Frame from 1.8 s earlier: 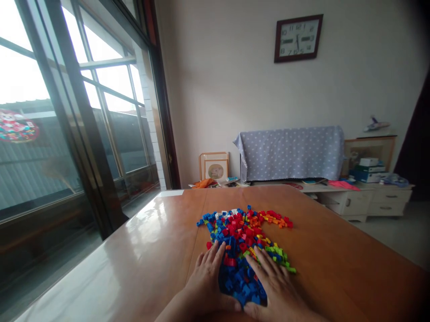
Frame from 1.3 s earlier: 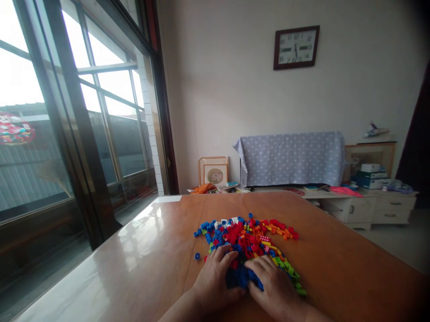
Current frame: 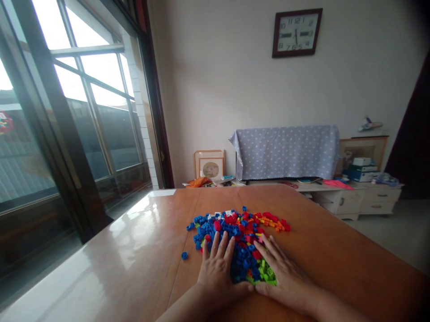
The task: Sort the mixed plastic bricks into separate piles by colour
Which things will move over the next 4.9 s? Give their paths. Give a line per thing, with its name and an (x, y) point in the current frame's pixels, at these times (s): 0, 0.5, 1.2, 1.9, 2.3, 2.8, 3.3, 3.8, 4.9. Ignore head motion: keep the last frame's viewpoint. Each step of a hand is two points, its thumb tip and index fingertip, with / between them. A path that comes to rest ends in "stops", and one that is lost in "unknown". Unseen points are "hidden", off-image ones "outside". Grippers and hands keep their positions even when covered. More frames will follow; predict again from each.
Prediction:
left hand: (250, 290)/(236, 240) (233, 231)/(229, 220) (197, 230)/(197, 219) (209, 201)/(212, 204) (212, 201)/(211, 206) (231, 200)/(228, 207) (236, 199)/(234, 207) (235, 215)/(234, 218) (222, 234)/(217, 222)
right hand: (261, 285)/(257, 243) (241, 234)/(240, 220) (265, 212)/(266, 212) (254, 198)/(249, 203) (246, 201)/(246, 204) (231, 204)/(230, 206) (234, 203)/(234, 205) (236, 220)/(230, 213) (249, 235)/(245, 224)

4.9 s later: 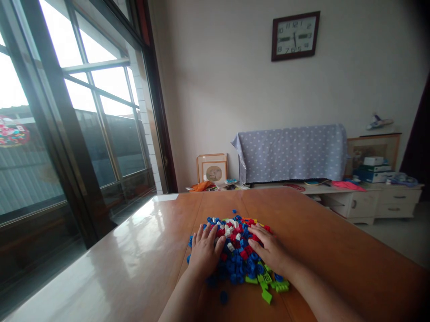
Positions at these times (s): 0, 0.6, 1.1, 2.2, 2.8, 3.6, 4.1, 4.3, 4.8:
pile of mixed plastic bricks: (236, 254) (237, 254) (237, 255) (242, 258) (244, 258) (238, 250) (239, 248) (238, 246) (240, 245)
left hand: (223, 239)/(218, 227) (222, 236)/(219, 226) (200, 233)/(201, 232) (229, 242)/(218, 229) (209, 226)/(208, 220) (218, 207)/(218, 214) (223, 209)/(228, 220) (217, 203)/(222, 212) (223, 194)/(228, 206)
right hand: (251, 241)/(248, 229) (257, 244)/(250, 233) (259, 241)/(253, 236) (256, 244)/(253, 238) (261, 241)/(255, 234) (259, 237)/(255, 229) (257, 237)/(254, 229) (257, 236)/(254, 229) (259, 234)/(255, 228)

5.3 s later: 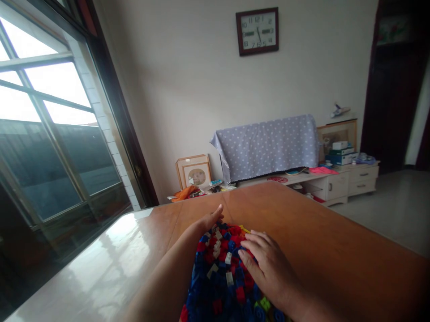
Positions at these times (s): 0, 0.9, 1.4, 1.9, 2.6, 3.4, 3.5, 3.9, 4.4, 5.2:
pile of mixed plastic bricks: (225, 273) (222, 316) (225, 313) outside (219, 320) (224, 317) (224, 318) outside stops
blue plastic brick: hidden hidden hidden hidden hidden hidden hidden (208, 281) (172, 270) (134, 303)
left hand: (221, 206)/(226, 218) (165, 258)/(173, 258) outside/(196, 269) (200, 306)/(198, 274) (214, 319)/(214, 275) (205, 269)/(209, 260) (203, 270)/(207, 261) (210, 279)/(209, 264) (178, 266)/(177, 260) (136, 281)/(141, 269)
right hand: (244, 254)/(239, 245) (231, 301)/(225, 263) (229, 317)/(219, 281) (237, 274)/(233, 256) (233, 299)/(224, 268) (244, 263)/(239, 247) (246, 263)/(239, 249) (242, 268)/(235, 258) (241, 271)/(234, 260) (241, 272)/(235, 263)

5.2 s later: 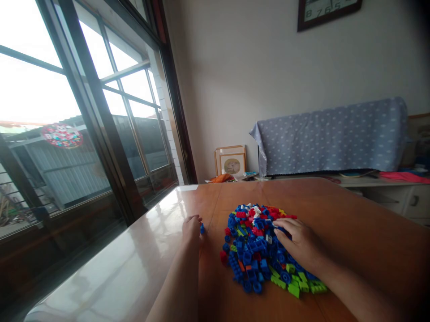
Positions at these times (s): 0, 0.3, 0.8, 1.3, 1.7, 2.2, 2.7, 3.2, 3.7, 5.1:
blue plastic brick: hidden hidden hidden hidden (260, 238) (226, 217) (192, 215) (197, 222) (198, 222) hidden
left hand: (200, 219)/(201, 215) (202, 225)/(203, 220) (209, 220)/(207, 218) (262, 255)/(260, 243) (254, 245)/(256, 239) (226, 213)/(229, 217) (193, 215)/(192, 219) (198, 226)/(195, 220) (196, 224)/(192, 220) (222, 222)/(221, 217)
right hand: (279, 231)/(273, 225) (278, 231)/(273, 225) (278, 232)/(273, 227) (273, 245)/(269, 229) (273, 246)/(269, 229) (273, 246)/(269, 230) (273, 246)/(270, 231) (273, 246)/(269, 230) (273, 247)/(269, 230) (274, 239)/(269, 224)

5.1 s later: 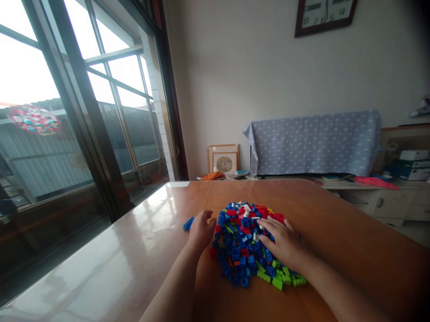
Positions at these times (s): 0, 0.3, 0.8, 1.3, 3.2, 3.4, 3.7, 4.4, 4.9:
blue plastic brick: hidden hidden hidden (240, 220) (196, 225) stops
left hand: (213, 219)/(212, 214) (233, 229)/(236, 218) (229, 233)/(233, 221) (241, 223)/(236, 218) (219, 224)/(212, 217) (214, 222)/(210, 216) (216, 220)/(212, 213) (234, 224)/(234, 226) (226, 224)/(228, 223)
right hand: (262, 236)/(257, 223) (256, 244)/(251, 230) (264, 240)/(256, 229) (258, 233)/(254, 222) (260, 233)/(257, 235) (260, 234)/(258, 235) (258, 241)/(260, 242) (256, 250)/(251, 233) (254, 243)/(248, 232)

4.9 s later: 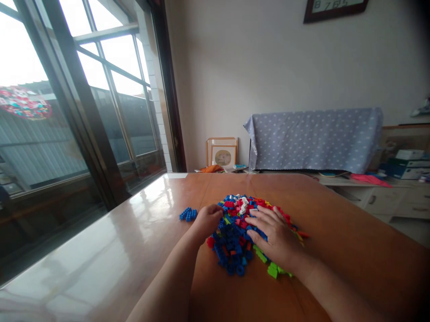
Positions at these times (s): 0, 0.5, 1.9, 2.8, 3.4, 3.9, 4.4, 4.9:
blue plastic brick: hidden hidden (209, 207) (200, 213) (194, 217) stops
left hand: (223, 214)/(226, 214) (221, 214)/(223, 213) (206, 207)/(202, 205) (218, 210)/(215, 206) (217, 214)/(215, 210) (217, 222)/(219, 220) (239, 226)/(241, 221) (237, 230)/(240, 226)
right hand: (251, 233)/(245, 222) (218, 281)/(216, 264) (254, 226)/(251, 214) (255, 226)/(252, 215) (256, 224)/(253, 218) (268, 213)/(265, 207) (259, 225)/(256, 217) (265, 221)/(259, 213)

